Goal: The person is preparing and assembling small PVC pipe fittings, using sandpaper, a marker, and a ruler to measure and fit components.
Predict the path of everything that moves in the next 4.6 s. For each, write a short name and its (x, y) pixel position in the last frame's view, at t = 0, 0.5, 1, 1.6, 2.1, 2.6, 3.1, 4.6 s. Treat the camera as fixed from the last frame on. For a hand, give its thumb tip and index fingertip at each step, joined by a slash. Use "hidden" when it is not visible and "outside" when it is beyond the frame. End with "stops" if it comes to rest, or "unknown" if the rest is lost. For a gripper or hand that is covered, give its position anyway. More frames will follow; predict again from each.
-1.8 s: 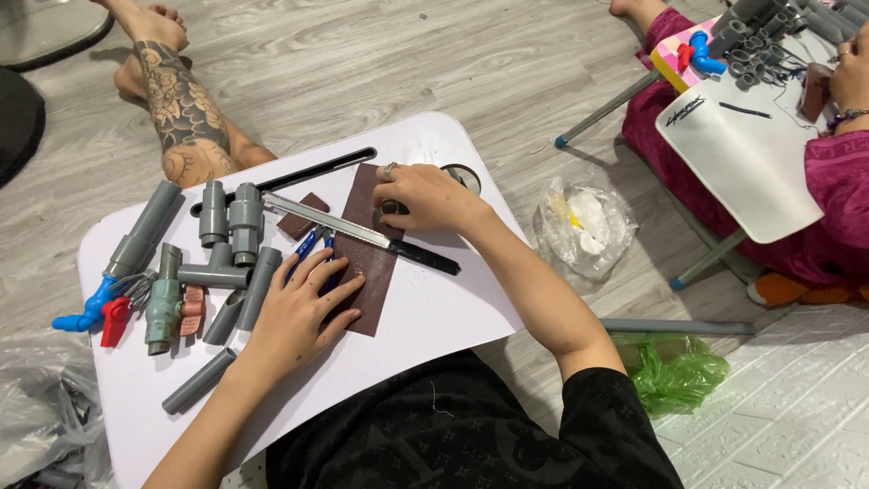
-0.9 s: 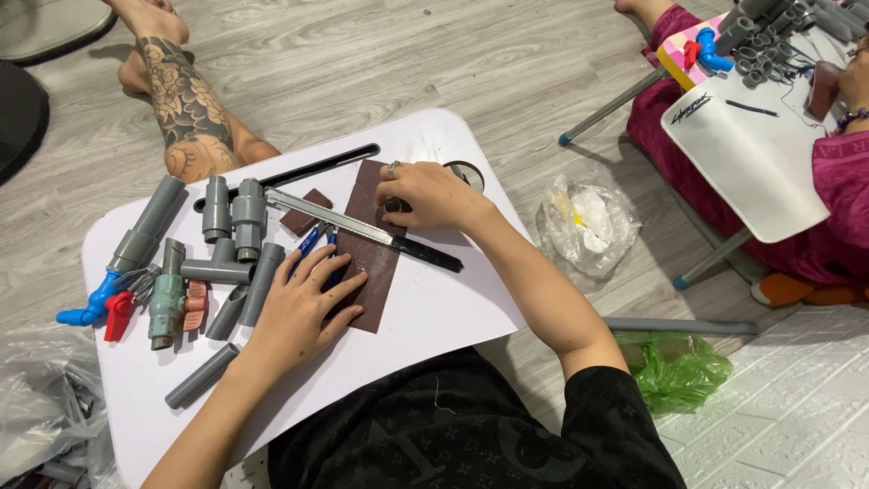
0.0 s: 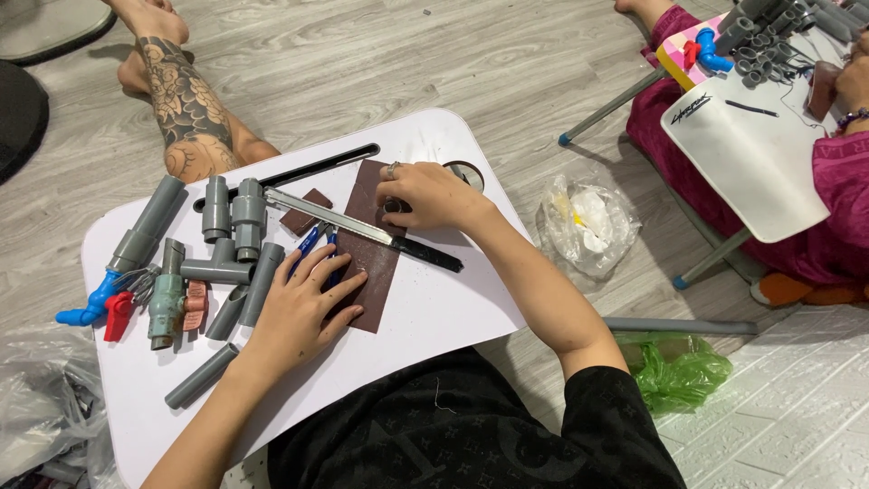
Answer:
right hand: (390, 219)/(382, 200) (391, 218)/(381, 198) (390, 217)/(380, 199) (388, 217)/(381, 197) (385, 206)/(384, 187) (387, 212)/(389, 200) (397, 213)/(388, 197) (405, 207)/(371, 188)

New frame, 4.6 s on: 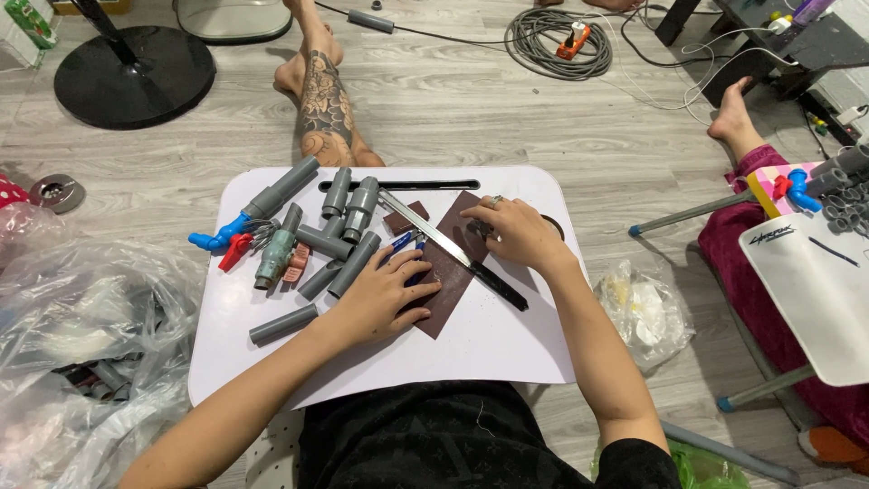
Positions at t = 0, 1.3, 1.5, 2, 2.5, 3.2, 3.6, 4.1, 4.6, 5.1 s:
right hand: (496, 240)/(472, 216) (483, 248)/(465, 232) (486, 244)/(468, 229) (487, 251)/(478, 236) (481, 244)/(478, 233) (487, 248)/(483, 237) (487, 245)/(484, 232) stops

